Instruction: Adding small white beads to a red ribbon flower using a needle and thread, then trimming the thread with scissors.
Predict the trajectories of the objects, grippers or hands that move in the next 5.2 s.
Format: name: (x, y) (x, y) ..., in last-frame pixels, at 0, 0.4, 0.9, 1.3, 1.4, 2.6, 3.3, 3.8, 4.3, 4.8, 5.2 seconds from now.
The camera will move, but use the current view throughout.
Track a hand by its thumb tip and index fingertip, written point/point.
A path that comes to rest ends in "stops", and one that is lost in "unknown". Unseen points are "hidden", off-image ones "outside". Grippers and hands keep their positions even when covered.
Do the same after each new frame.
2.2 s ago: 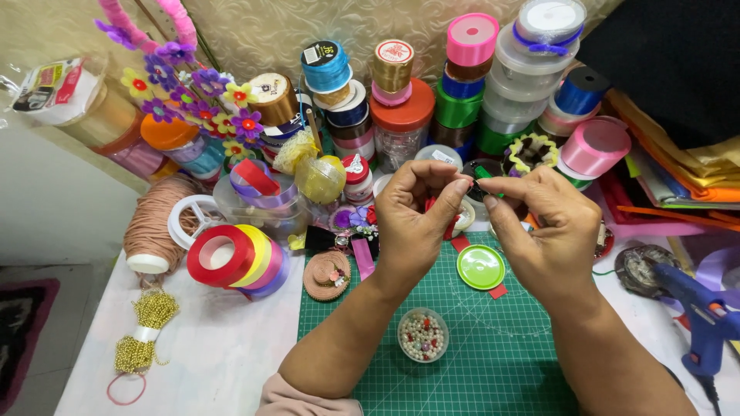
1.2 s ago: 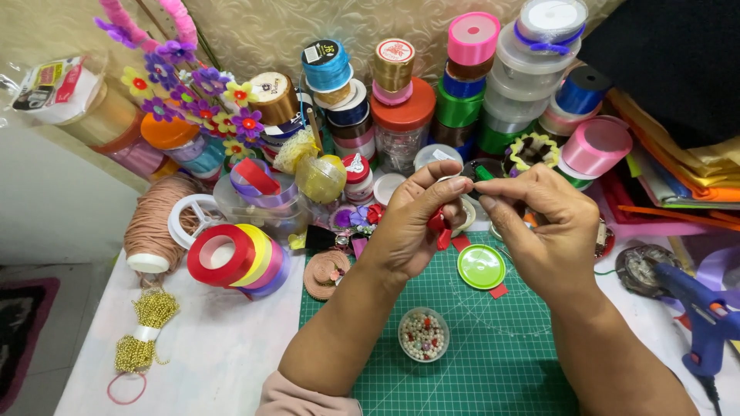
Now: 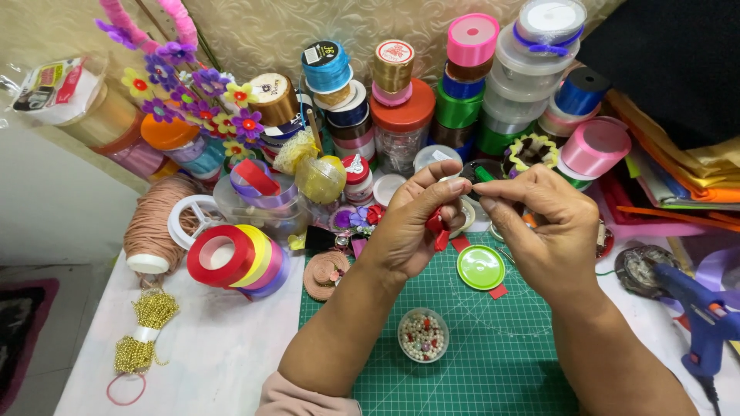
red ribbon flower with white beads: (437, 226) (438, 226) (438, 226) (438, 226) (438, 226) (437, 212) (435, 214) (442, 215) (440, 210) (433, 205) (431, 209)
sewing needle with thread: (473, 185) (473, 185) (473, 185) (473, 184) (473, 185) (476, 191) (479, 196) (490, 193) stops
left hand: (462, 182)/(461, 166) (462, 183)/(460, 165) (461, 184)/(460, 165) (462, 186)/(459, 166) (462, 186)/(459, 166) (471, 187)/(456, 158) (471, 193)/(450, 169) (480, 202)/(454, 165) (480, 197)/(483, 197) (465, 188)/(470, 190) (467, 190)/(470, 187)
right hand: (483, 197)/(480, 183) (484, 197)/(478, 184) (484, 197)/(478, 184) (483, 198)/(478, 184) (483, 198)/(478, 184) (481, 191)/(480, 192) (487, 203)/(484, 198) (501, 193)/(501, 188) (497, 190)/(498, 187) (500, 194)/(503, 193) (495, 194)/(496, 194)

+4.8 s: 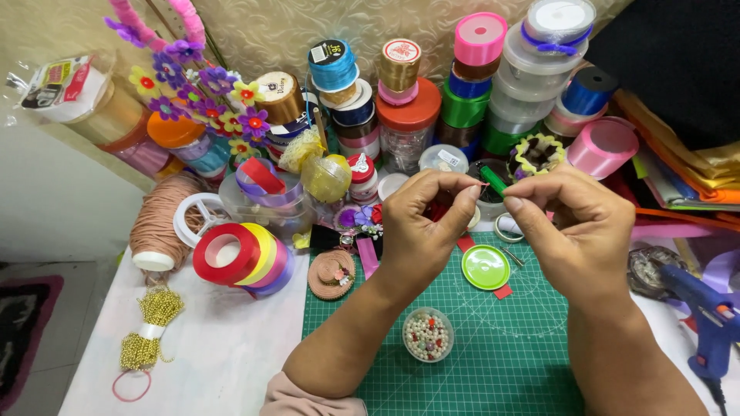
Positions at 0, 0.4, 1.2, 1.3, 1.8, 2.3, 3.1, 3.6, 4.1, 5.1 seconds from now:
red ribbon flower with white beads: (441, 206) (439, 209) (453, 215) (454, 215) (453, 215) (452, 215) (466, 215) (478, 217) (479, 218) (479, 229)
sewing needle with thread: (497, 192) (494, 192) (509, 174) (511, 171) (510, 174) (505, 169) (479, 175) (485, 187) (492, 189) (497, 192)
left hand: (473, 189)/(478, 191) (475, 191)/(478, 188) (488, 197)/(488, 192) (487, 197)/(488, 193) (487, 198)/(491, 196) (490, 200)/(488, 200) (469, 182)/(473, 176) (480, 193)/(480, 184) (482, 193)/(488, 195) (487, 202)/(490, 204)
right hand: (507, 195)/(510, 194) (502, 195)/(504, 195) (525, 175)/(526, 179) (528, 173)/(529, 176) (527, 174)/(527, 176) (516, 168)/(518, 164) (494, 193)/(480, 188) (494, 190)/(485, 193) (510, 184)/(504, 188) (512, 179)/(503, 180)

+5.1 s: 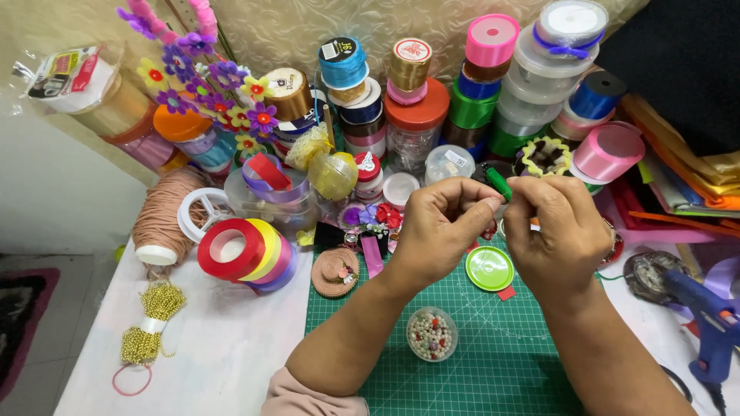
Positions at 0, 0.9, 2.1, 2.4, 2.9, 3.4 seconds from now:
red ribbon flower with white beads: (488, 229) hidden (484, 237) (482, 230) (481, 219) (479, 207)
sewing needle with thread: (508, 192) (508, 198) (522, 178) (513, 185) (514, 184) (516, 180)
left hand: (497, 202)/(499, 203) (508, 206)/(508, 211) (494, 196)/(501, 201) (515, 217)/(498, 216) (506, 207)/(501, 217) (499, 202)/(498, 207)
right hand: (523, 179)/(514, 180) (514, 192)/(513, 196) (532, 182)/(532, 191) (522, 192)/(524, 200) (525, 190)/(525, 200) (526, 187)/(526, 196)

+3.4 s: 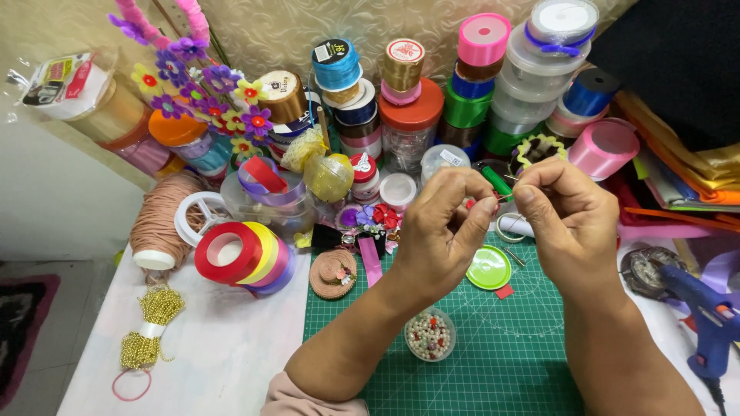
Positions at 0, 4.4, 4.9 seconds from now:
red ribbon flower with white beads: (472, 206) (347, 141) (346, 142)
left hand: (492, 201)/(491, 206) (347, 140)/(331, 117) (346, 141)/(319, 117)

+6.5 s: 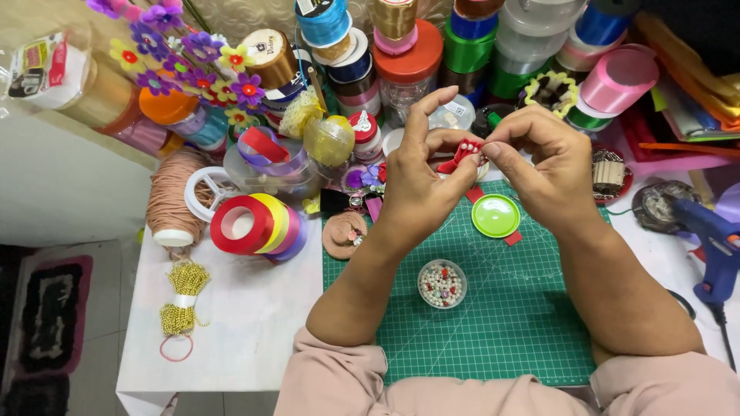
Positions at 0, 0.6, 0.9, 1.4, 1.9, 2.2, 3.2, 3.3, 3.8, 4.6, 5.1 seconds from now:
red ribbon flower with white beads: (467, 155) (472, 157) (470, 157) (470, 158) (470, 157) (471, 157) (470, 161) (468, 161) (435, 148) (441, 153) (453, 164)
sewing needle with thread: (484, 146) (493, 146) (486, 150) (494, 147) (498, 146) (492, 146) (492, 149) (489, 149) (574, 148) hidden hidden
black-handled scissors: (682, 304) (682, 304) (682, 304) (682, 304) (682, 304) (682, 304) (682, 304) (682, 304) (682, 304) (634, 282) (580, 281)
left hand: (480, 157)/(455, 93) (480, 159)/(460, 93) (480, 154)/(458, 93) (478, 156)/(455, 93) (477, 157)/(455, 94) (480, 159)/(455, 92) (478, 158)/(454, 95) (475, 158)/(453, 95) (440, 143)/(408, 82) (449, 149)/(414, 79) (463, 162)/(432, 88)
right hand: (486, 141)/(491, 146) (502, 134)/(497, 140) (488, 147)/(493, 147) (502, 140)/(506, 148) (509, 140)/(513, 146) (502, 137)/(506, 142) (497, 141)/(502, 143) (497, 147)/(499, 148) (583, 140)/(582, 132) (658, 314)/(671, 302) (577, 321)/(563, 304)

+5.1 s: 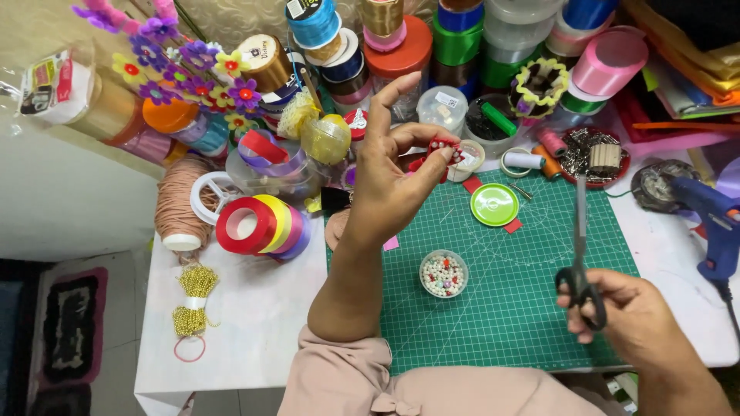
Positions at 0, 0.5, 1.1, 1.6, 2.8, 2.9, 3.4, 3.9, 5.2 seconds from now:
red ribbon flower with white beads: (443, 153) (457, 161) (464, 162) (464, 162) (444, 150) (445, 150) (436, 148) (434, 144) (478, 170)
black-handled scissors: (579, 263) (520, 241) (511, 235) (510, 238) (512, 242) (488, 232) stops
left hand: (452, 150)/(417, 81) (463, 161)/(438, 88) (475, 163)/(450, 91) (475, 161)/(450, 92) (450, 149)/(418, 81) (452, 149)/(421, 83) (444, 143)/(407, 78) (439, 140)/(402, 76) (487, 168)/(470, 97)
right hand: (579, 304)/(565, 288) (554, 290)/(514, 291) (524, 285)/(508, 279) (506, 279)/(510, 274) (534, 259)/(535, 236) (512, 245)/(514, 213) (490, 181)/(477, 191) (506, 183)/(498, 198) (513, 163)/(507, 146)

